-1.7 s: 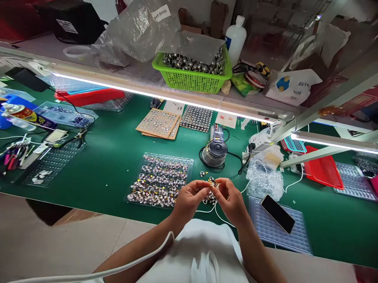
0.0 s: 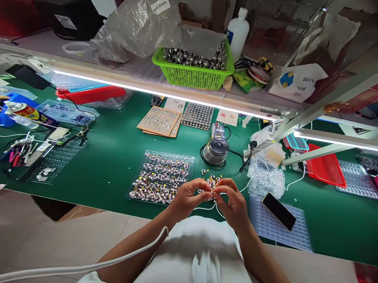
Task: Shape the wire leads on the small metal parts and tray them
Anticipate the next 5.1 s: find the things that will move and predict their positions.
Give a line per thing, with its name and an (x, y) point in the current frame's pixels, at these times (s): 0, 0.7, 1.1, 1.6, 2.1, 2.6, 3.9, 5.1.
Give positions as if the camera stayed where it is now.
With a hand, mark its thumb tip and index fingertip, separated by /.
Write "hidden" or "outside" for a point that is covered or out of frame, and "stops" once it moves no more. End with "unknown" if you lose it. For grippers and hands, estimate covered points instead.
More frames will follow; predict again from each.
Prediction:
small metal part with wire leads: (212, 193) (211, 203) (203, 202) (215, 184) hidden hidden hidden hidden
small metal part with wire leads: hidden hidden hidden hidden (143, 178) (144, 176) (203, 192) (208, 200)
left hand: (213, 194)/(212, 194) (212, 203)/(212, 205) (206, 199)/(201, 195) (143, 180)/(143, 178) (144, 180)/(143, 179) (147, 176)/(146, 177) (200, 194)/(201, 192) (203, 210)/(203, 200)
right hand: (216, 194)/(213, 194) (214, 202)/(215, 197) (207, 199)/(203, 197) (213, 184)/(212, 187) (217, 161)/(216, 161) (201, 147)/(201, 143) (213, 193)/(215, 174) (215, 203)/(215, 190)

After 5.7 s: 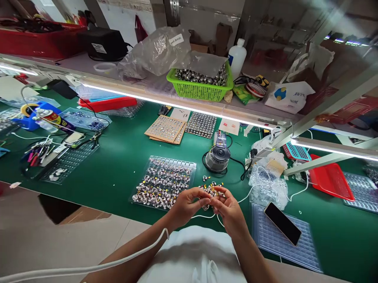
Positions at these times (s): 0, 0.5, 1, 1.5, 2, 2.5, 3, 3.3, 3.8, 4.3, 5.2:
small metal part with wire leads: (209, 201) (213, 183) (215, 181) (215, 182) (216, 183) (214, 183) (214, 182) (213, 182) (213, 181) (212, 184) (212, 186)
left hand: (210, 200)/(212, 200) (211, 184)/(210, 182) (213, 184)/(211, 183) (218, 183)/(218, 180) (217, 184)/(217, 181) (215, 186)/(215, 182) (215, 186)/(215, 182) (214, 184)/(214, 182) (212, 182)/(211, 180) (212, 184)/(211, 182) (211, 189)/(210, 185)
right hand: (214, 199)/(216, 188) (211, 191)/(215, 178) (211, 190)/(215, 177) (224, 196)/(216, 183) (224, 195)/(217, 182) (222, 195)/(216, 183) (219, 196)/(214, 183) (217, 197)/(213, 182) (214, 195)/(213, 179) (212, 188)/(213, 185) (215, 188)/(213, 192)

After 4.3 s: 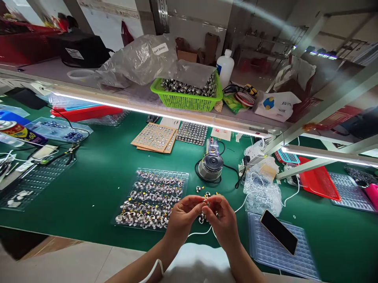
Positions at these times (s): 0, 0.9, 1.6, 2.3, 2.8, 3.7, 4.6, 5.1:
small metal part with wire leads: (206, 202) (205, 204) (202, 209) (202, 239) (204, 207) hidden hidden hidden
small metal part with wire leads: hidden hidden hidden hidden (148, 195) (162, 187) (206, 201) (215, 212)
left hand: (205, 203)/(203, 200) (205, 208)/(203, 203) (199, 211)/(200, 211) (204, 229)/(202, 228) (155, 197)/(153, 195) (162, 187)/(162, 188) (202, 200)/(205, 199) (216, 214)/(214, 214)
right hand: (205, 207)/(206, 203) (209, 207)/(207, 211) (206, 210)/(204, 214) (205, 227)/(205, 217) (201, 207)/(201, 212) (200, 160)/(199, 158) (208, 210)/(210, 191) (219, 218)/(217, 211)

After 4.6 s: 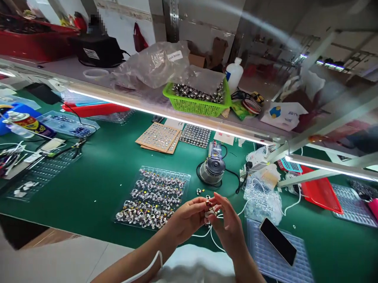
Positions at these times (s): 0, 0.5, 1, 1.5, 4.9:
small metal part with wire leads: (209, 205) (217, 217) (217, 225) (214, 220) hidden
left hand: (206, 204)/(208, 203) (218, 219)/(216, 219) (216, 224)/(215, 233) (214, 225)/(214, 218) unknown
right hand: (211, 215)/(214, 195) (221, 223)/(219, 216) (219, 225)/(215, 212) (217, 221)/(215, 212) unknown

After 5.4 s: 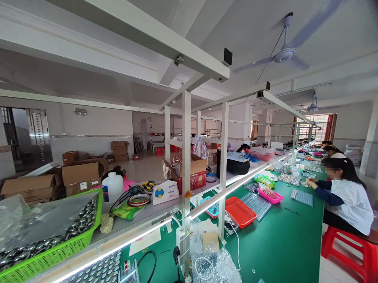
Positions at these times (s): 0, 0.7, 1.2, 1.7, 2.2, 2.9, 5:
right hand: (175, 259)/(173, 249) outside outside outside outside outside outside

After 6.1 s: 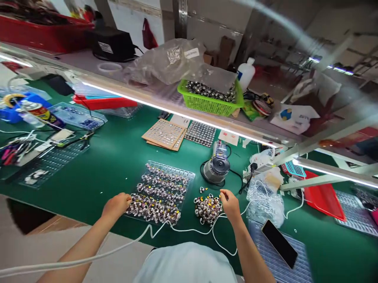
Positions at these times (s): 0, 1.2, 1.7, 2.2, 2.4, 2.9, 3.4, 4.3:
small metal part with wire leads: hidden hidden hidden hidden (218, 204) (216, 204) (225, 208) (224, 206)
right hand: (221, 192)/(219, 191) (222, 160)/(217, 157) (222, 173)/(221, 162) unknown

